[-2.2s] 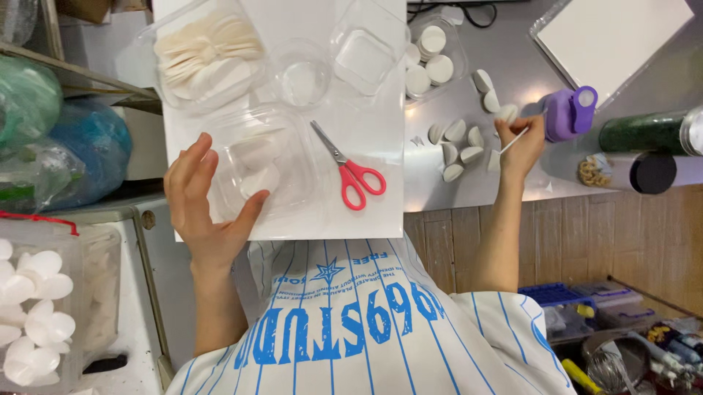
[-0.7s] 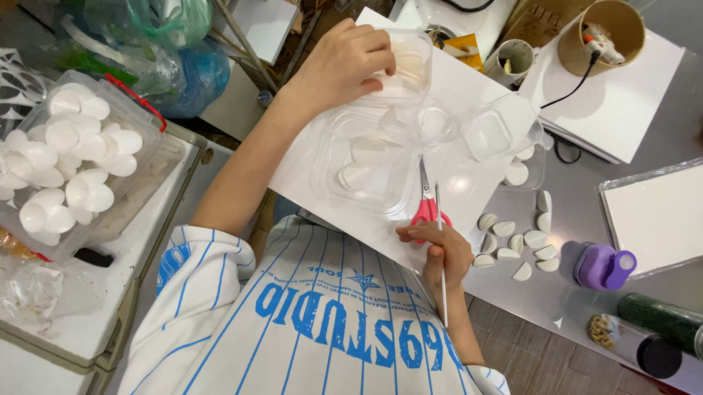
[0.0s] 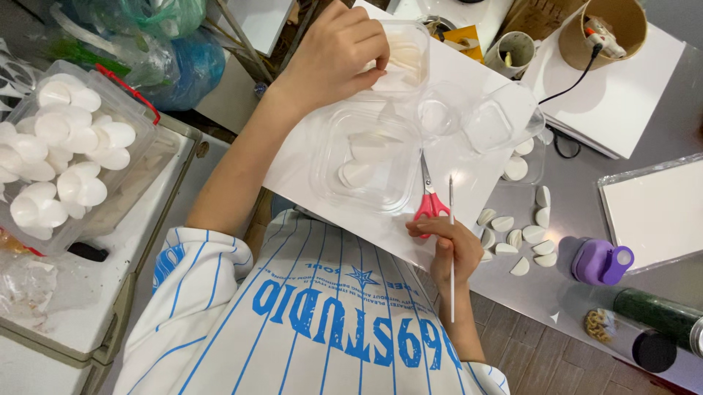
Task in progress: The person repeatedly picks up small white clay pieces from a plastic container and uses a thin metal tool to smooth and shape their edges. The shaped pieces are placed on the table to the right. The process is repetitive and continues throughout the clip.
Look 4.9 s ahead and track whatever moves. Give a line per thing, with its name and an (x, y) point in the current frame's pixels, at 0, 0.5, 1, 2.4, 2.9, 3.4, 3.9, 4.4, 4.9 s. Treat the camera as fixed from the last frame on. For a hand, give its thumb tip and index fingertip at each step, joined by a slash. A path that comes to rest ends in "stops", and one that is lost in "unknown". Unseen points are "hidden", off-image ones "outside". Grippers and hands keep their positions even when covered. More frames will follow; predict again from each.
thin white-handled brush tool: (451, 250) (449, 227) (455, 226) (472, 221) (467, 220) (454, 222) (443, 215) (456, 212) (480, 215)
white half-round petal piece: hidden (397, 199) (406, 198) (433, 192) (426, 193) (402, 205) (417, 200) (414, 212) (427, 189)
left hand: (381, 64)/(372, 63) (379, 176)/(379, 158) (354, 144)/(364, 135) (363, 150)/(369, 139) (358, 144)/(354, 145) (390, 186)/(411, 171) (420, 205)/(446, 175) (398, 197)/(421, 176) (410, 224)/(421, 200)
right hand: (440, 235)/(423, 222) (417, 200)/(419, 196) (424, 200)/(425, 201) (442, 197)/(447, 199) (436, 196)/(441, 200) (415, 211)/(420, 210) (408, 209)/(421, 202) (444, 214)/(434, 210) (440, 200)/(450, 193)

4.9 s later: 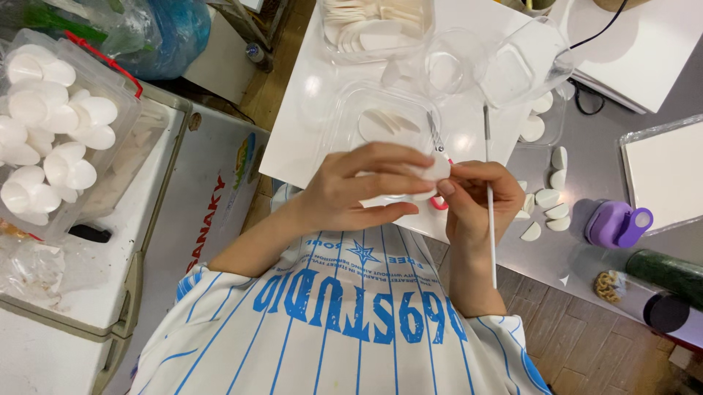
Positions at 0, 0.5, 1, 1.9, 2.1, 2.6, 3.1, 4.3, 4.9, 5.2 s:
thin white-handled brush tool: (490, 197) (485, 235) (590, 70) (557, 272) (554, 277) (632, 142) (567, 198) (478, 192) (492, 199) (492, 199)
white half-round petal piece: (433, 171) (421, 184) (372, 172) (428, 225) (429, 226) (406, 168) (396, 164) (426, 206) (452, 195) (453, 194)
left hand: (414, 210)/(426, 187) (404, 213)/(399, 164) (347, 186)/(362, 159) (393, 217)/(415, 209) (395, 217)/(416, 209) (391, 193)/(394, 137) (379, 172)/(418, 132) (408, 224)/(435, 175) (371, 129)/(376, 126) (371, 127)/(375, 126)
right hand: (447, 182)/(458, 173) (431, 209)/(448, 198) (547, 55)/(552, 65) (573, 344)/(499, 249) (550, 342)/(491, 246) (592, 138)/(567, 124) (524, 182)/(497, 156) (473, 209)/(457, 184) (469, 205)/(467, 198) (472, 209)/(468, 199)

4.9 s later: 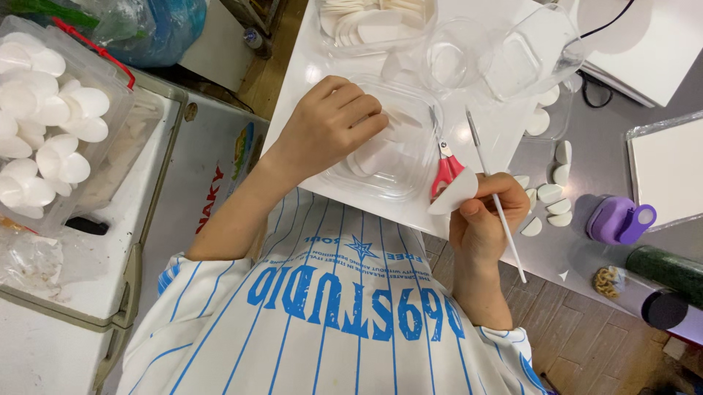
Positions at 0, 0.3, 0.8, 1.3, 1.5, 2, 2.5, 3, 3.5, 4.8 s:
thin white-handled brush tool: (495, 197) (496, 197) (493, 197) (489, 192) (487, 185) (483, 182) (495, 181) (490, 179) (496, 181) (513, 170)
white half-round petal piece: (455, 192) (456, 192) (453, 194) (451, 188) (447, 178) (418, 163) (436, 165) (432, 162) (437, 164) (444, 138)
left hand: (372, 123)/(377, 119) (372, 120)/(376, 120) (375, 118)/(382, 118) (376, 109)/(375, 107) (379, 112)/(367, 108) (397, 150)/(391, 146) (371, 64)/(366, 59) (376, 27)/(377, 24) (378, 19)/(367, 22) (422, 150)/(416, 153)
right hand: (472, 204)/(470, 196) (475, 207)/(471, 197) (472, 208)/(468, 196) (467, 201)/(466, 192) (459, 188)/(464, 183) (431, 167)/(460, 175) (449, 161)/(471, 171) (444, 160)/(465, 170) (450, 160)/(474, 171) (454, 139)/(487, 150)

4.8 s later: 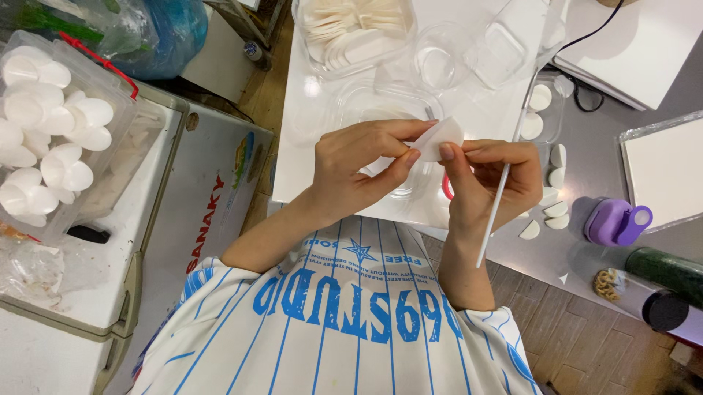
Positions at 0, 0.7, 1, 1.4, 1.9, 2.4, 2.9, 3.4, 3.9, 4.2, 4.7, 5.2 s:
thin white-handled brush tool: (505, 170) (489, 186) (491, 172) (474, 181) (477, 165) (535, 176) (513, 175) (506, 172) (470, 180) (477, 181) (469, 183) (492, 174)
white half-round petal piece: (438, 140) (416, 164) (430, 168) (422, 189) (426, 165) (480, 163) hidden hidden hidden hidden hidden hidden
white half-round petal piece: hidden hidden hidden hidden hidden hidden hidden (451, 143) (420, 165) (414, 169) (410, 172) (426, 163)
left hand: (417, 153)/(411, 155) (415, 159)/(403, 135) (422, 175)/(399, 140) (403, 193)/(402, 185) (396, 184)/(404, 164) (379, 168)/(387, 160) (394, 135)/(392, 130) (388, 135)/(389, 127) (399, 158)/(405, 150) (355, 76)/(362, 61) (346, 68)/(344, 70) (384, 137)/(386, 131)
right hand: (448, 142)/(480, 152) (434, 160)/(465, 172) (424, 190)/(453, 162) (434, 175)/(446, 178) (439, 153)/(450, 151) (497, 149)/(503, 155) (471, 152)/(487, 143) (470, 148)/(478, 147) (433, 172)/(443, 171) (437, 170)/(449, 175) (431, 169)/(442, 175) (448, 159)/(468, 164)

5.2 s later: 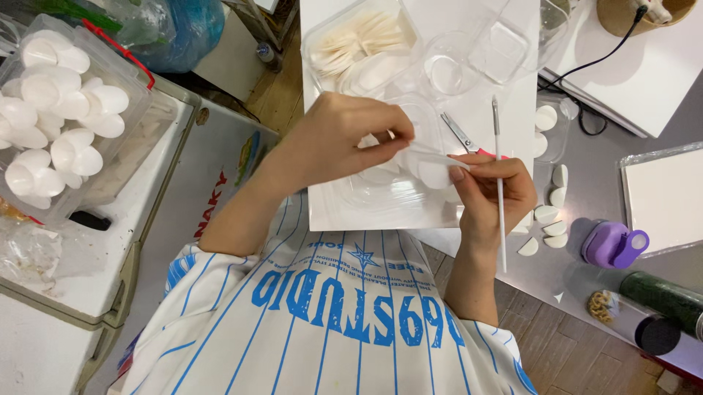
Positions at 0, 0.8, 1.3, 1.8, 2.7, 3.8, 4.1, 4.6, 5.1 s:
thin white-handled brush tool: (500, 184) (477, 180) (471, 175) (479, 185) (495, 220) (556, 258) (540, 252) (570, 299) (491, 208)
white half-round petal piece: (435, 169) (420, 155) (425, 159) (444, 167) (405, 202) (412, 205) (416, 216) (418, 206) (387, 176)
left hand: (398, 140)/(400, 135) (407, 143)/(420, 124) (407, 151)/(424, 135) (415, 198)/(422, 191) (382, 225)/(395, 183) (375, 200)/(399, 191) (378, 210)/(401, 200) (386, 205)/(404, 193) (360, 181)/(376, 167)
right hand: (458, 167)/(476, 173) (435, 168)/(451, 167) (451, 164)/(443, 157) (456, 185)/(457, 173) (478, 227)/(467, 194) (534, 279)/(491, 236) (504, 266)/(469, 233) (527, 268)/(507, 232) (460, 223)/(475, 197)

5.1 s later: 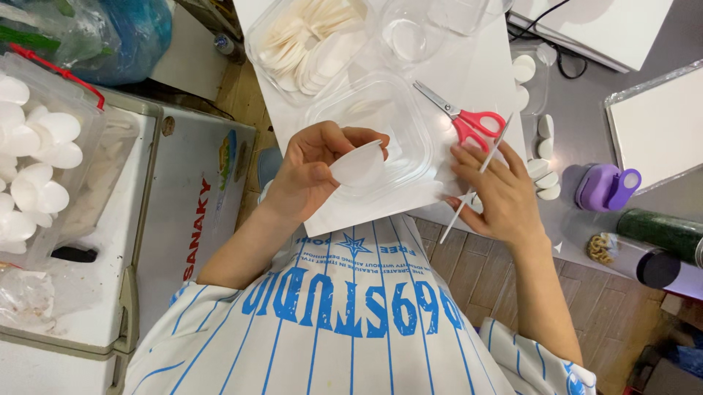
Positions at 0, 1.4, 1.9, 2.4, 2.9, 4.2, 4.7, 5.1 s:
thin white-handled brush tool: (476, 179) (537, 257) (478, 203) (454, 171) (585, 52) (479, 234) (443, 187) (495, 155)
white half-round petal piece: hidden (411, 207) (392, 199) (378, 183) (372, 176) (362, 166) (395, 223) (449, 157)
white half-round petal piece: (358, 165) (413, 206) (396, 197) (381, 181) (374, 174) (366, 165) (400, 221) (451, 156)
left hand: (329, 175)/(347, 156) (385, 230)/(395, 200) (389, 193)/(393, 182) (383, 188)/(380, 174) (359, 177)/(365, 159) (349, 161)/(360, 142) (393, 209)/(396, 185) (330, 68)/(328, 47)
right hand: (446, 198)/(458, 170) (426, 218)/(427, 213) (407, 197)/(413, 190) (389, 182)/(407, 170) (552, 4)/(524, 4) (435, 219)/(418, 205) (404, 203)/(402, 191) (462, 158)/(470, 153)

